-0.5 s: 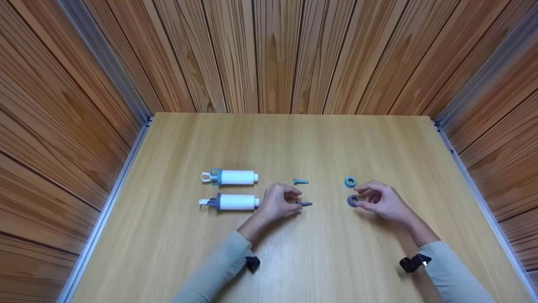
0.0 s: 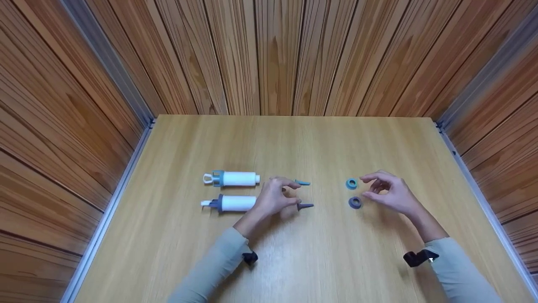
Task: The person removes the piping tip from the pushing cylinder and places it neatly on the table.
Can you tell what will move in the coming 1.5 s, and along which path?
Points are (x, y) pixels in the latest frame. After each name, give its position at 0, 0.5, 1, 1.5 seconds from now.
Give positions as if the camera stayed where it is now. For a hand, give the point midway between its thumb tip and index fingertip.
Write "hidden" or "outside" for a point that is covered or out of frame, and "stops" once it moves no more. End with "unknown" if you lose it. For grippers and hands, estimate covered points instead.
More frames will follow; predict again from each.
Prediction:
left hand: (304, 194) (301, 188) (277, 186) (247, 179)
right hand: (367, 189) (368, 181) (378, 180) (394, 175)

